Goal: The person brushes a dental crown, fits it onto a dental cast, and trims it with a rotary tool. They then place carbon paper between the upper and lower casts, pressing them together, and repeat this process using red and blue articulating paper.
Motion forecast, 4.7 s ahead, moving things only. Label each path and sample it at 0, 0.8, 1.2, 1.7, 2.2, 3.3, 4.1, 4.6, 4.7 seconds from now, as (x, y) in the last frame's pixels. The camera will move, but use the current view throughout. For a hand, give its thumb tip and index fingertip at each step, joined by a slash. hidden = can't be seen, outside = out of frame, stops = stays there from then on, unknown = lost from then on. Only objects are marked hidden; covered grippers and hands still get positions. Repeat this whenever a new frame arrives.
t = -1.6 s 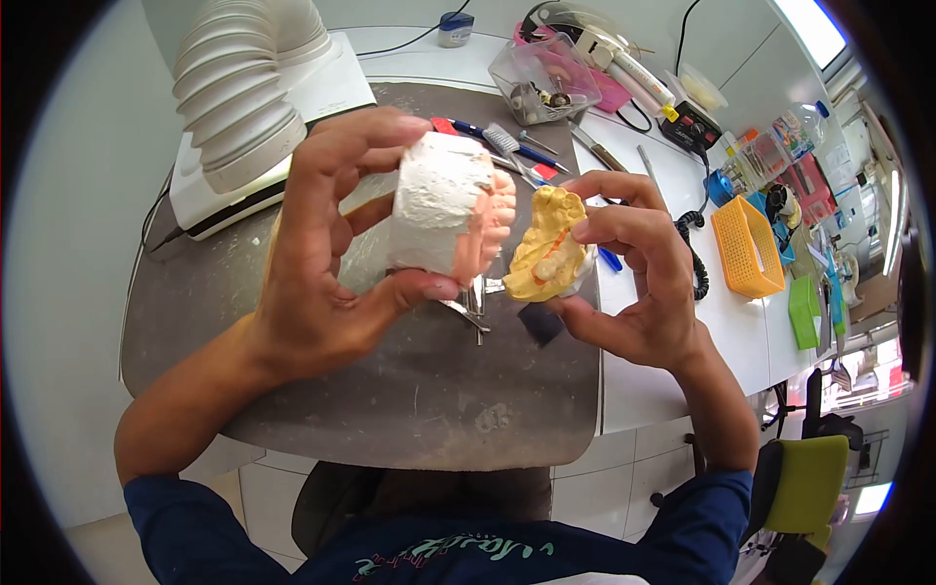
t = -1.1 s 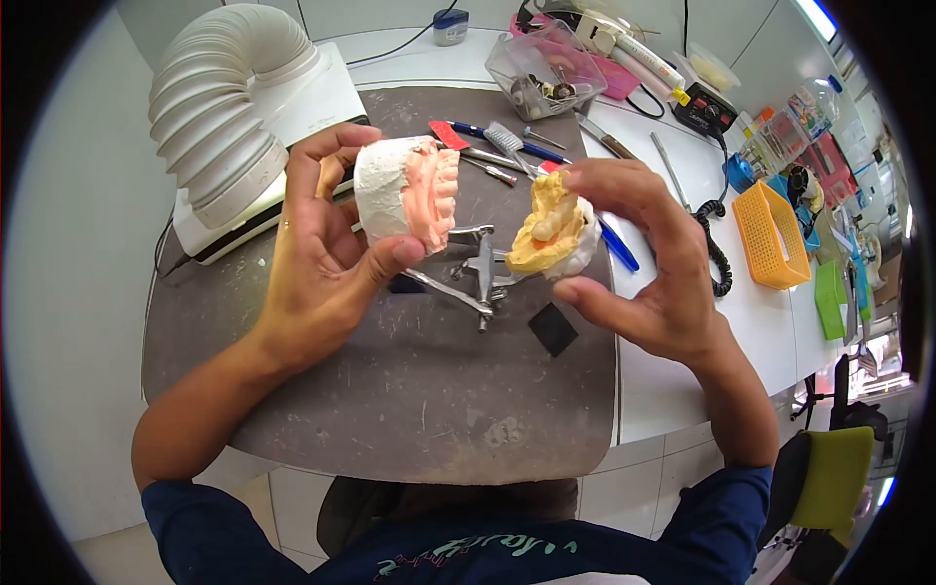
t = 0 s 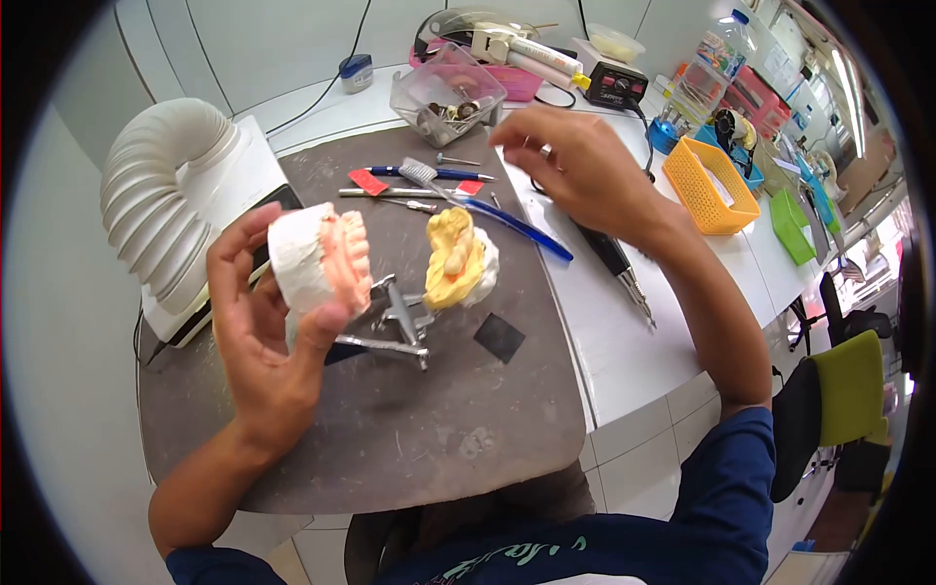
dental casts on metal articulator: (392, 278) (379, 278) (379, 291) (368, 307) (368, 303) (359, 285) (358, 273) stops
ivory dental crown bridge: (458, 254) (454, 256) (455, 275) (444, 311) (446, 298) (420, 268) (419, 260) (406, 256) (416, 257)
small red and blue articulating paper: (468, 189) (462, 187) (459, 189) (459, 191) (459, 189) (488, 284) stops
clear plastic box of burs: (448, 97) (448, 97) (450, 97) (468, 102) (471, 119) stops
left hand: (346, 307)/(266, 208) (356, 319)/(265, 208) (347, 321)/(270, 207) (318, 298)/(295, 192) (294, 271)/(291, 184) (335, 303)/(298, 176) (333, 263)/(307, 177) stops
right hand: (515, 153)/(510, 146) (477, 187)/(466, 178) (470, 191)/(458, 178) (468, 191)/(462, 178) (465, 190)/(460, 179) (430, 346)/(394, 234) (429, 350)/(402, 245) (418, 335)/(390, 238) (424, 340)/(405, 238)

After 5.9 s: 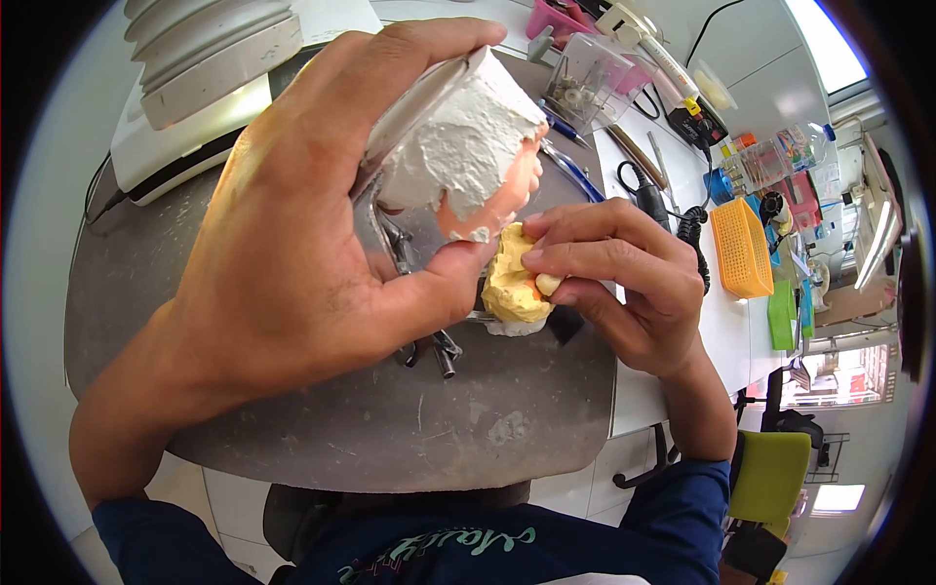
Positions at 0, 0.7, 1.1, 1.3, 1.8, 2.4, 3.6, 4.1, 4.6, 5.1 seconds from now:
dental casts on metal articulator: (471, 212) (471, 211) (468, 195) (482, 204) (496, 219) (494, 222) (513, 230) (532, 231) (525, 236) (527, 255)
ivory dental crown bridge: (547, 282) (546, 277) (560, 246) (571, 226) (574, 255) (559, 260) (570, 271) (574, 269) (588, 250) (583, 268)
right hand: (547, 291)/(532, 260) (549, 282)/(534, 259) (541, 347)/(566, 214) (525, 367)/(590, 189) (521, 359)/(584, 219) (530, 361)/(569, 231) (600, 286)/(587, 254) (606, 282)/(603, 248) (610, 280)/(611, 219) (606, 286)/(603, 229)

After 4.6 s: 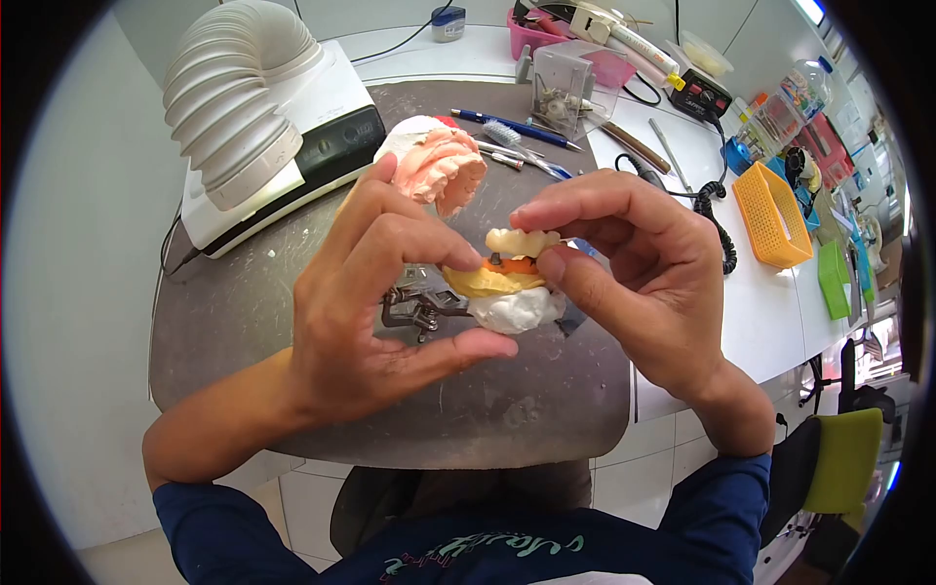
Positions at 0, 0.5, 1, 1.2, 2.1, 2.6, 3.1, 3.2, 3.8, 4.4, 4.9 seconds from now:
dental casts on metal articulator: (468, 241) (471, 254) (464, 235) (467, 235) (464, 240) (457, 246) (475, 248) (479, 249) (479, 249) (470, 215) (476, 220)
ivory dental crown bridge: (521, 241) (520, 256) (499, 226) (494, 221) (498, 229) (498, 256) (515, 253) (516, 247) (509, 242) (523, 195) (508, 229)
left hand: (498, 365)/(473, 258) (497, 367)/(491, 209) (493, 351)/(472, 199) (488, 345)/(467, 193) (490, 342)/(473, 215) (483, 363)/(467, 243) (495, 358)/(487, 234) (500, 353)/(487, 231) (501, 351)/(481, 226) (400, 183)/(420, 153) (433, 233)/(421, 146)
right hand: (551, 262)/(531, 212) (548, 268)/(528, 222) (536, 321)/(541, 178) (503, 348)/(526, 181) (509, 328)/(519, 203) (514, 337)/(510, 230) (527, 346)/(531, 230) (528, 343)/(532, 227) (530, 333)/(528, 226) (552, 276)/(540, 172) (553, 298)/(527, 206)

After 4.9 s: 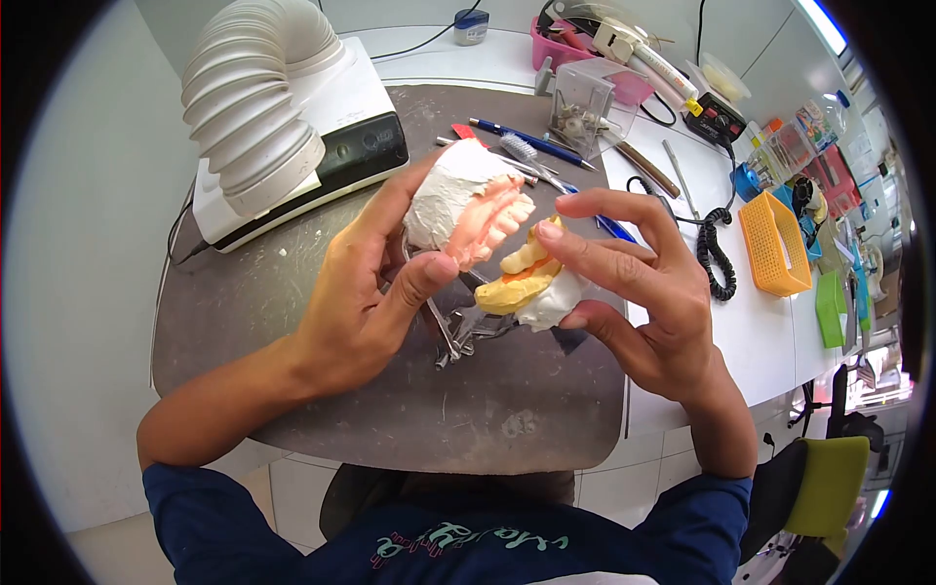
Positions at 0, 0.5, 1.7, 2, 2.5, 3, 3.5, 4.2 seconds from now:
dental casts on metal articulator: (494, 246) (485, 265) (483, 264) (481, 265) (499, 278) (488, 283) (478, 244) (529, 253)
ivory dental crown bridge: (524, 257) (507, 297) (499, 312) (509, 323) (507, 309) (504, 296) (502, 282) (561, 263)
left hand: (453, 258)/(443, 164) (478, 361)/(451, 150) (495, 354)/(444, 145) (488, 335)/(448, 180) (497, 324)/(453, 286) (497, 320)/(416, 298) (488, 328)/(441, 106) (504, 333)/(460, 156)
right hand: (561, 325)/(544, 237) (543, 339)/(525, 274) (524, 349)/(547, 220) (523, 353)/(555, 231) (514, 352)/(573, 299) (520, 352)/(564, 316) (540, 313)/(547, 203) (562, 302)/(573, 183)

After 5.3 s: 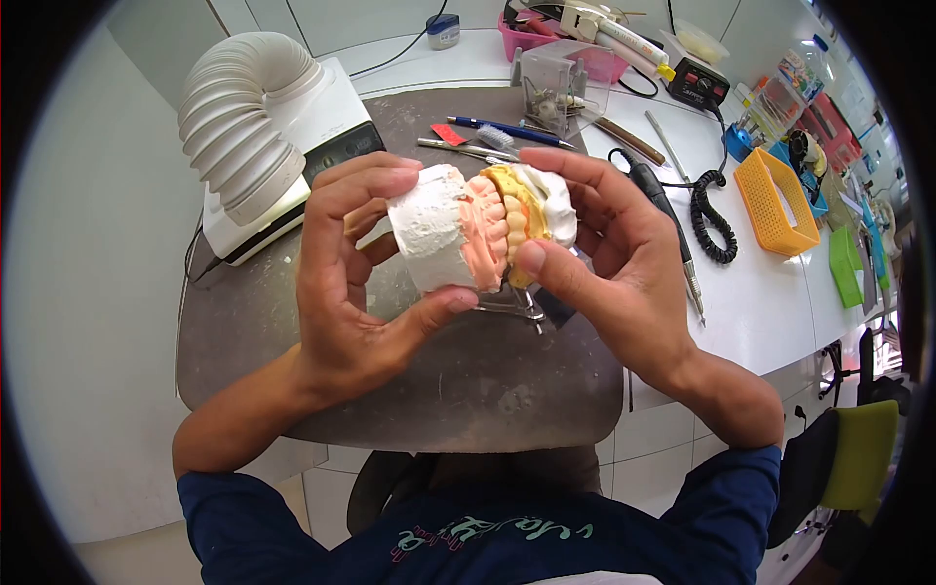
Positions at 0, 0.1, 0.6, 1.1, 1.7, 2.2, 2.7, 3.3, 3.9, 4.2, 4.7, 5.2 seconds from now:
dental casts on metal articulator: (483, 230) (485, 226) (493, 215) (504, 216) (493, 216) (489, 216) (485, 217) (476, 222) (512, 233) (503, 231) (464, 244) (459, 246)
ivory dental crown bridge: (516, 224) (523, 219) (507, 218) (512, 210) (498, 213) (476, 211) (404, 168) (405, 185) (396, 235) (395, 234) (407, 225) (405, 221)
left hand: (470, 300)/(407, 172) (467, 301)/(404, 178) (447, 283)/(473, 211) (456, 266)/(481, 255) (508, 251)/(484, 213) (487, 235)/(471, 225) (410, 167)/(451, 173) (386, 173)/(450, 172) (379, 235)/(422, 250) (383, 235)/(422, 255) (404, 235)/(431, 224) (399, 238)/(412, 228)
right hand: (521, 258)/(525, 158) (530, 250)/(535, 153) (532, 241)/(535, 149) (534, 239)/(539, 142) (521, 248)/(530, 148) (507, 260)/(515, 155) (512, 257)/(524, 155) (517, 253)/(520, 154) (564, 226)/(531, 151) (561, 228)/(522, 146) (512, 300)/(505, 171) (503, 311)/(506, 180)

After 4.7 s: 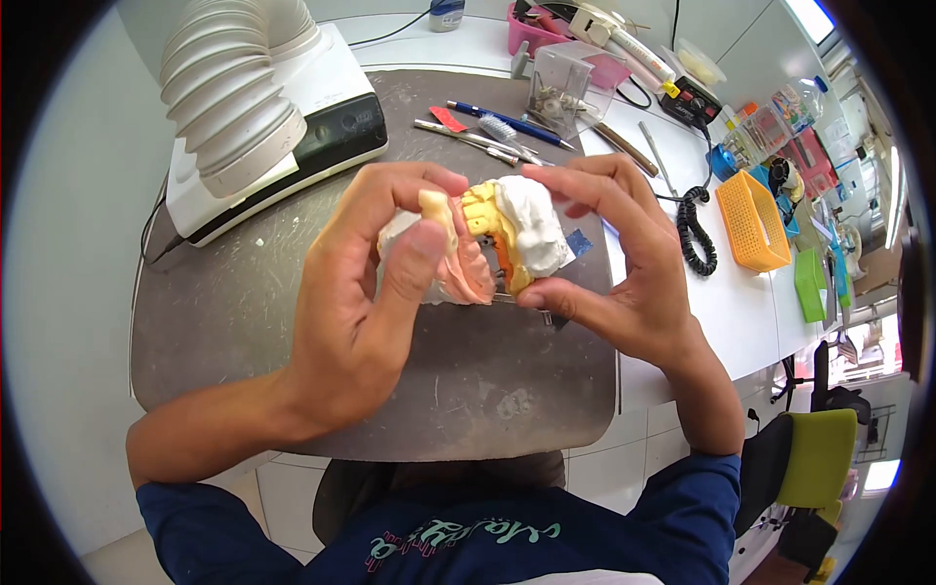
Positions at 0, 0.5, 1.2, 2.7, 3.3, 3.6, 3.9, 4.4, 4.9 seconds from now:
dental casts on metal articulator: (490, 241) (486, 243) (497, 238) (494, 239) (492, 242) (495, 230) (510, 238) (520, 222) (512, 215)
ivory dental crown bridge: (436, 214) (438, 209) (480, 230) (476, 237) (478, 244) (476, 231) (507, 248) (566, 212) (563, 209)
left hand: (438, 226)/(457, 215) (436, 229)/(439, 217) (479, 243)/(471, 268) (471, 268)/(457, 246) (462, 281)/(458, 257) (468, 264)/(458, 245) (475, 280)/(475, 263) (499, 309)/(467, 182) (494, 297)/(462, 173)
right hand: (527, 303)/(535, 167) (518, 315)/(532, 176) (504, 309)/(559, 183) (496, 313)/(556, 173) (497, 315)/(549, 159) (496, 292)/(549, 141) (512, 274)/(556, 139) (566, 226)/(575, 131) (563, 217)/(552, 135)

